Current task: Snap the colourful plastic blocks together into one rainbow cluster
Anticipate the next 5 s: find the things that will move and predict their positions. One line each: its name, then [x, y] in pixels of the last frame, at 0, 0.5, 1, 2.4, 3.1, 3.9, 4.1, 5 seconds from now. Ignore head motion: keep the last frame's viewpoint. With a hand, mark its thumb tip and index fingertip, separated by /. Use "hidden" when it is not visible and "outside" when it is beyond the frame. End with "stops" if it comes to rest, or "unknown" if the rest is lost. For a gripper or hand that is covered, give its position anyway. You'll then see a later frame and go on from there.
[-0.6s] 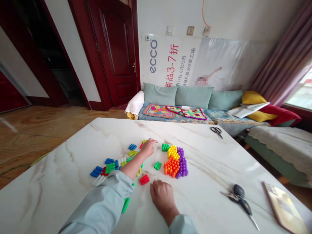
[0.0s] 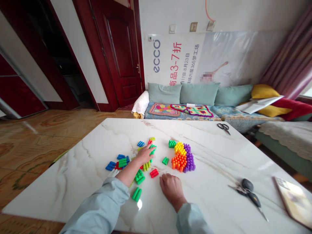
small green block: [153, 148] [156, 149] [163, 146] [167, 147] stops
green plastic block: hidden hidden hidden [139, 158] [137, 152] [169, 144] [168, 148] [168, 149]
left hand: [153, 156]/[156, 148] [156, 152]/[155, 150] [161, 146]/[162, 144] [152, 186]/[154, 174] stops
right hand: [163, 177]/[164, 182] [163, 177]/[164, 182] [163, 177]/[164, 182] [163, 176]/[165, 183] [141, 158]/[138, 156] [170, 143]/[169, 142] [174, 148]/[172, 146] [153, 153]/[151, 152]

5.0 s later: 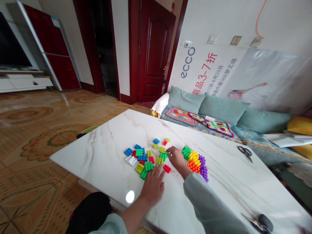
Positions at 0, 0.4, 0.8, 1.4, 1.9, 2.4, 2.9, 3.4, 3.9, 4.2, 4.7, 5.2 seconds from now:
green three-peg block: [139, 152] [139, 154] [163, 145] [182, 154] [183, 157] [183, 157] [183, 157] [183, 157] [183, 157] [183, 157] hidden hidden
green three-peg block: [149, 166] [149, 166] [149, 166] [149, 166] [149, 166] [149, 166] [149, 166] [149, 166] [166, 178] stops
right hand: [169, 153]/[166, 152] [140, 157]/[134, 151] [163, 145]/[162, 142] [184, 156]/[182, 153] [173, 184]/[173, 187] [174, 181]/[174, 183] [174, 181]/[174, 182] [174, 181]/[174, 182] [174, 181]/[174, 182] [174, 181]/[173, 184] [187, 157]/[187, 156] [185, 156]/[184, 156]

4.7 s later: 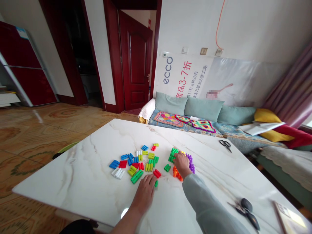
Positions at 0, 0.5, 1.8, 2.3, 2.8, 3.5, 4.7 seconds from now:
green three-peg block: [156, 184] [156, 184] [156, 183] [154, 181] [154, 180] [153, 176] [155, 184]
green ridged block: [153, 162] [153, 162] [155, 162] [154, 168] [157, 166] [160, 189] [167, 199]
lime green block: [149, 167] [149, 167] [151, 164] [149, 167] [154, 164] [162, 176] hidden
left hand: [151, 187]/[159, 177] [151, 187]/[159, 177] [151, 187]/[158, 178] [148, 186]/[155, 175] [150, 185]/[155, 175] [149, 181]/[155, 173] unknown
right hand: [175, 158]/[175, 158] [173, 157]/[172, 157] [156, 166]/[155, 156] [154, 171]/[154, 164] [159, 167]/[159, 160] [165, 183]/[158, 187] [166, 194]/[164, 200]

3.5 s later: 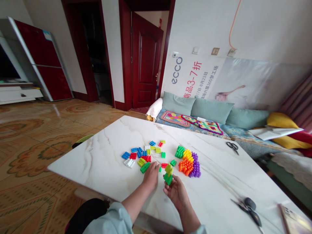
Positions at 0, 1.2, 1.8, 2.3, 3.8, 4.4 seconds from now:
green three-peg block: [160, 169] [162, 175] stops
green ridged block: [168, 179] [174, 188] [170, 190] [177, 154] stops
lime green block: [169, 169] hidden [156, 162] stops
right hand: [172, 175]/[166, 178] [172, 184]/[170, 190] [169, 189]/[168, 189] [179, 156]/[178, 156] [169, 156]/[166, 154] [164, 158]/[162, 157]

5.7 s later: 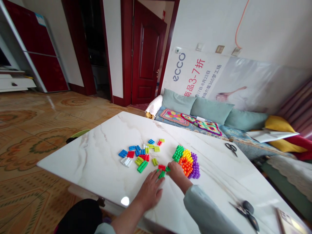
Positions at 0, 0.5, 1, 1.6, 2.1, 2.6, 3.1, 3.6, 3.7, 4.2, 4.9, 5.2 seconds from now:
small green block: [168, 169] [173, 162] [172, 157] [173, 158] [173, 158] [173, 158] [173, 158] hidden hidden hidden hidden hidden
green three-peg block: [161, 174] [161, 174] [161, 174] [157, 178] [159, 182] [170, 160] [173, 157] stops
green two-peg block: [144, 164] [144, 164] [144, 164] [144, 164] [144, 164] [144, 164] [144, 164] [145, 165] [146, 165] [152, 169] [176, 185] [177, 183]
green two-peg block: [140, 169] [140, 169] [140, 169] [140, 169] [140, 169] [140, 169] [140, 169] [142, 168] [142, 167] [148, 173] [162, 179] [159, 177]
left hand: [159, 191]/[165, 179] [159, 191]/[165, 179] [159, 192]/[165, 179] [159, 186]/[161, 183] [158, 183]/[162, 182] [167, 162]/[170, 159] [169, 158]/[172, 153] [145, 172]/[149, 169] [144, 172]/[149, 169] [149, 169]/[149, 167] [161, 180]/[165, 176] [158, 181]/[162, 171]
right hand: [169, 172]/[169, 169] [175, 166]/[173, 163] [176, 156]/[173, 157] [174, 188]/[172, 180] [174, 190]/[172, 180] [175, 190]/[172, 181] [175, 190]/[172, 181] [176, 189]/[172, 180] [176, 189]/[172, 180] [175, 188]/[172, 180] [177, 187]/[176, 186] [180, 187]/[177, 182]

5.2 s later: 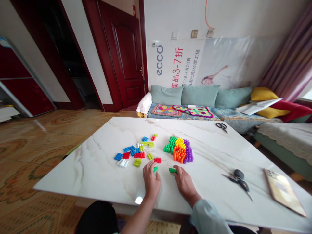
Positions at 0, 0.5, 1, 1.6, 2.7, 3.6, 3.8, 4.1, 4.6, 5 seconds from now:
green two-peg block: [173, 170] [176, 172] [175, 170] [175, 170] [174, 170] [171, 152] [169, 152] stops
green two-peg block: [156, 169] [157, 169] [144, 173] [161, 153] [165, 151] stops
lime green block: [150, 157] [150, 157] [150, 157] hidden [141, 154] stops
left hand: [155, 173]/[157, 163] [156, 172]/[160, 168] [141, 176]/[146, 173] [161, 154]/[162, 151] [149, 168]/[153, 160] [155, 175]/[158, 164] unknown
right hand: [175, 173]/[173, 169] [174, 173]/[177, 175] [176, 172]/[174, 171] [176, 171]/[174, 171] [175, 170]/[173, 170] [170, 151]/[170, 152] [170, 151]/[170, 151] [167, 156]/[165, 153] [165, 185]/[160, 170] [164, 185]/[160, 170]

